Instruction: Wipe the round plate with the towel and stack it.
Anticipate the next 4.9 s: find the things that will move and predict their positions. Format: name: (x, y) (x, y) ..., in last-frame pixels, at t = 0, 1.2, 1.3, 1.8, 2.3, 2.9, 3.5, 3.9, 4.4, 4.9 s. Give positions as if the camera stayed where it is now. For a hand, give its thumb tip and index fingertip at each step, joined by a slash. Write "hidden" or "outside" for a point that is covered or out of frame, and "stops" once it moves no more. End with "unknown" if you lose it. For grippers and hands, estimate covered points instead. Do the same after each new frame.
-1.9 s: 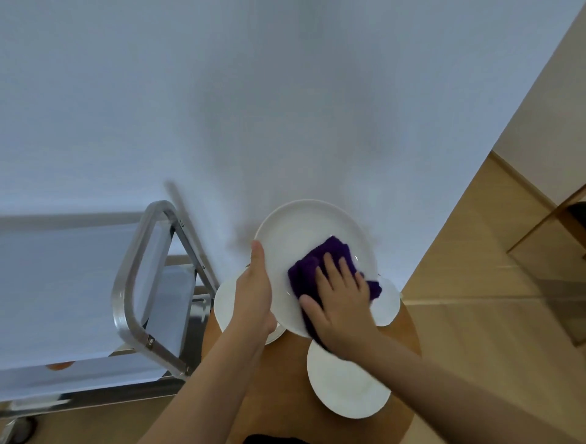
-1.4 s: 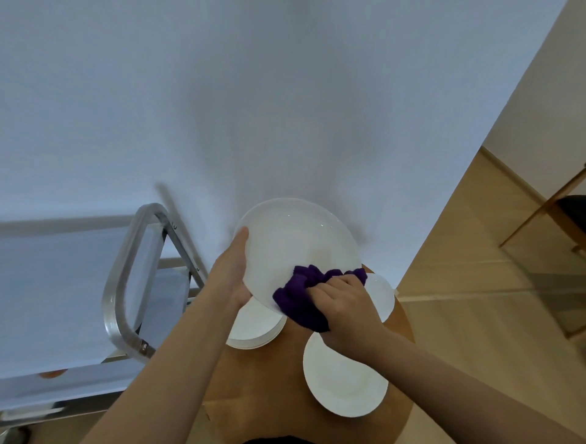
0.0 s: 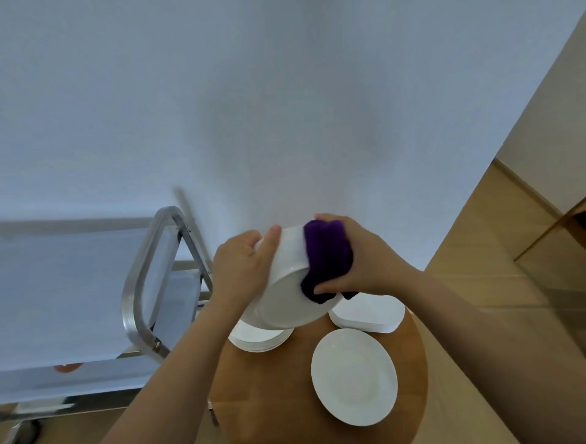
purple towel: (327, 256) (356, 246) (348, 249) (340, 215) (327, 284) (286, 295) (322, 327) (327, 344) (362, 361) (400, 383)
round white plate: (291, 279) (305, 232) (306, 228) (316, 253) (276, 265) (255, 277) (259, 297) (261, 306) (252, 312) (252, 312)
left hand: (277, 221)/(253, 257) (293, 220)/(297, 212) (308, 227)/(308, 221) (316, 245)/(324, 233) (261, 251)/(268, 242) (251, 266)/(252, 257) (265, 316)/(274, 294) (281, 338)/(275, 312) (324, 360)/(313, 349) (319, 354)/(320, 365)
right hand: (311, 291)/(308, 220) (345, 230)/(353, 226) (339, 237)/(348, 234) (327, 219)/(326, 217) (327, 291)/(329, 286) (281, 299)/(282, 294) (316, 317)/(318, 315) (322, 333)/(325, 331) (355, 348)/(358, 348) (393, 375)/(395, 372)

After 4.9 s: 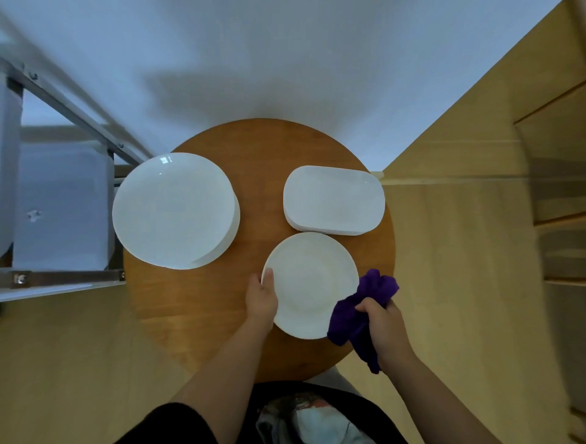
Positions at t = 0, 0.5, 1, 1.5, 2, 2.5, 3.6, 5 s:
purple towel: (361, 315) (355, 278) (290, 193) (187, 294) (238, 252) (197, 186) hidden (380, 118)
round white plate: (310, 285) (309, 287) (296, 282) (228, 232) (210, 259) (193, 297) hidden hidden
left hand: (267, 266)/(269, 274) (248, 263)/(275, 267) (166, 234)/(212, 230) (51, 183)/(168, 197) (21, 152)/(136, 190) outside/(107, 177) outside/(62, 135) unknown
right hand: (354, 305)/(358, 303) (323, 287)/(366, 252) (240, 215)/(268, 156) (171, 340)/(172, 317) (209, 315)/(224, 242) (227, 243)/(177, 167) unknown

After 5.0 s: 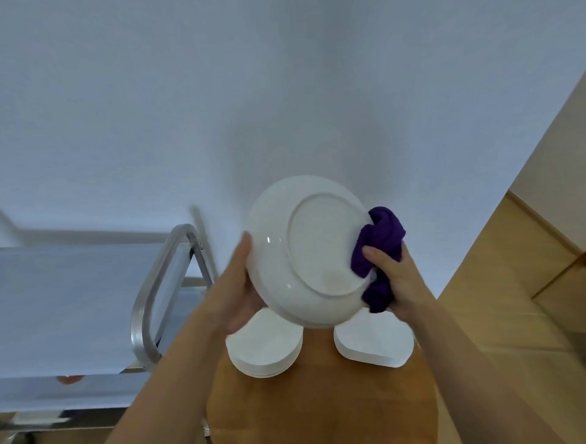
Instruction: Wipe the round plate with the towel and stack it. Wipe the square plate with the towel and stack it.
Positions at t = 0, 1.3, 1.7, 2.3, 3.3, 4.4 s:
purple towel: (379, 254) (302, 279) (347, 289) (292, 337) (325, 386) (403, 371)
round white plate: (311, 251) (286, 282) (287, 297) (260, 283) (263, 327) (262, 323)
left hand: (241, 221)/(286, 231) (278, 258)/(288, 253) (267, 271)/(277, 265) (258, 267)/(258, 275) (271, 352)/(282, 333) (338, 340)/(333, 348)
right hand: (357, 252)/(364, 225) (291, 288)/(281, 271) (344, 272)/(344, 282) (288, 327)/(280, 320) (320, 371)/(322, 369) (395, 370)/(394, 367)

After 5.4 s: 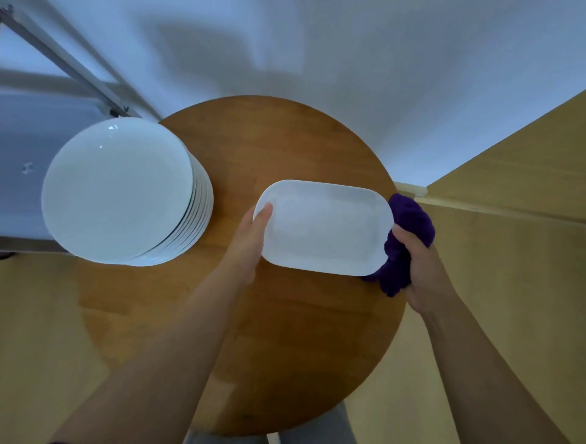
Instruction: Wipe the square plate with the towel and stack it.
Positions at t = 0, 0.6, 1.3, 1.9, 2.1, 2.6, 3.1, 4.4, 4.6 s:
purple towel: (403, 245) (304, 308) (250, 337) (233, 330) (218, 325) (111, 339) (164, 352) (103, 362) (153, 373)
rectangular white plate: (324, 227) (235, 294) (183, 316) (176, 328) (163, 336) (146, 339) (119, 353) (125, 345) (114, 334)
stack of rectangular white plates: (324, 230) (234, 296) (178, 322) stops
left hand: (265, 201)/(268, 202) (168, 268)/(184, 264) (106, 302)/(117, 278) (86, 304)/(134, 302) (61, 316)/(125, 309) (52, 309)/(112, 310) outside/(81, 309) (22, 305)/(60, 318) outside/(38, 310)
right hand: (389, 226)/(386, 217) (290, 297)/(291, 287) (244, 322)/(243, 319) (204, 349)/(244, 311) (175, 328)/(222, 294) (56, 379)/(72, 340) (153, 433)/(133, 401) (46, 412)/(100, 337) (147, 420)/(138, 374)

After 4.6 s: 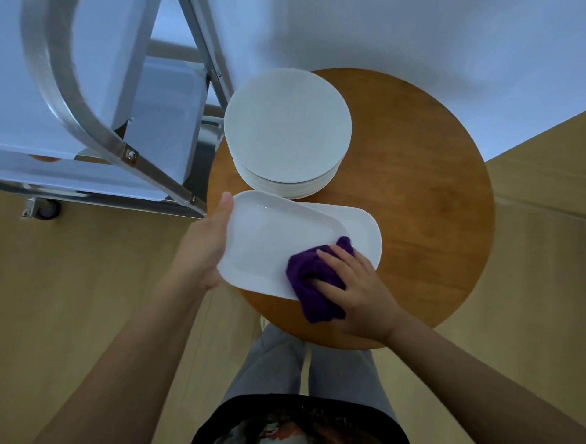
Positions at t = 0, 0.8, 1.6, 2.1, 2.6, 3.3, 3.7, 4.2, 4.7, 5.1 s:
purple towel: (319, 277) (371, 286) (322, 223) (348, 250) (366, 244) (318, 253) (404, 258) (380, 296) (502, 248) (499, 226)
rectangular white plate: (284, 245) (301, 248) (291, 286) (314, 256) (322, 265) (329, 226) (320, 238) (366, 213) (426, 191) (415, 180)
left hand: (224, 190)/(242, 213) (287, 256)/(273, 218) (294, 280)/(320, 227) (298, 255)/(303, 200) (276, 237)/(298, 231) (293, 224)/(316, 228) (292, 236)/(300, 219) (378, 237)/(375, 231) (436, 221)/(458, 190) (422, 227)/(434, 197)
right hand: (315, 314)/(308, 277) (353, 267)/(347, 253) (308, 257)/(301, 184) (326, 243)/(353, 208) (343, 248)/(328, 206) (292, 270)/(296, 237) (392, 250)/(400, 237) (378, 295)/(364, 284) (496, 236)/(506, 232) (488, 219)/(500, 215)

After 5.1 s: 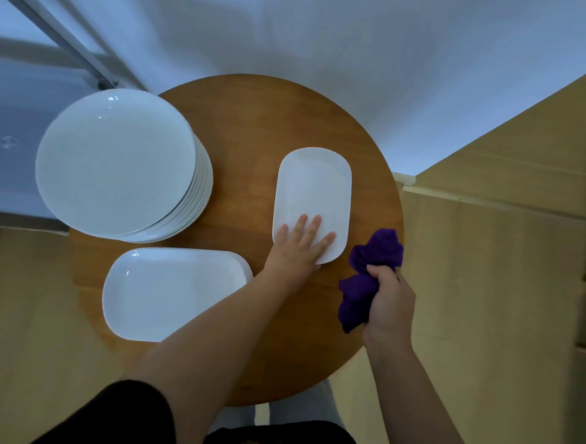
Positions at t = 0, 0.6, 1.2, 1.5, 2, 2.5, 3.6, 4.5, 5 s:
purple towel: (368, 277) (275, 291) (223, 328) (145, 316) (76, 315) (187, 291) (130, 362) (105, 341) (188, 359)
rectangular white plate: (174, 294) (174, 294) (144, 303) (149, 309) (90, 348) (64, 359) (142, 330) (75, 382) (86, 361)
left hand: (320, 260)/(334, 225) (144, 293)/(127, 274) (97, 287)/(96, 292) (89, 275)/(136, 279) (43, 306)/(72, 303) outside/(68, 310) (53, 299)/(123, 294) outside/(74, 306) (19, 289)/(68, 297)
right hand: (364, 264)/(364, 267) (272, 280)/(264, 282) (223, 315)/(218, 315) (120, 348)/(149, 304) (34, 325)/(50, 277) (160, 280)/(207, 240) (103, 399)/(95, 375) (98, 368)/(91, 331) (181, 391)/(166, 362)

